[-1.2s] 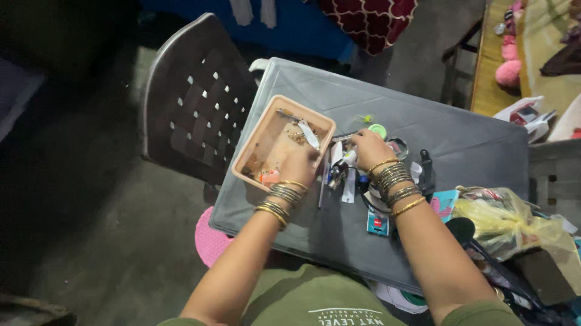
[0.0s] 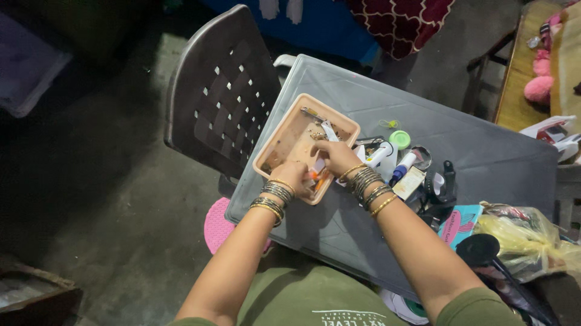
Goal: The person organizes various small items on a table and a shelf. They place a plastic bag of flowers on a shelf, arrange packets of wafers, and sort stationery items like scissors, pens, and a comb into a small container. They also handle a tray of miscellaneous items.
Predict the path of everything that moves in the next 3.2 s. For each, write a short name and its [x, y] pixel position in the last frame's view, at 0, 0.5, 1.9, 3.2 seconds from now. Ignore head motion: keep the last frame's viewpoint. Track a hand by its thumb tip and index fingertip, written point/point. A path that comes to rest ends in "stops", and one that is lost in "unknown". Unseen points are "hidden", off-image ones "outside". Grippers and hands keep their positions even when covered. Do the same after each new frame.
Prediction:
small item with orange cap: [313, 174] [311, 150] hidden [356, 186]
small white packet: [320, 164] [337, 143] hidden hidden
left hand: [310, 196]/[302, 177] [318, 167]/[307, 157] [263, 150]/[270, 146] [265, 159]/[268, 144]
right hand: [324, 159]/[317, 154] [347, 140]/[343, 130] [328, 174]/[321, 174] [338, 139]/[340, 134]

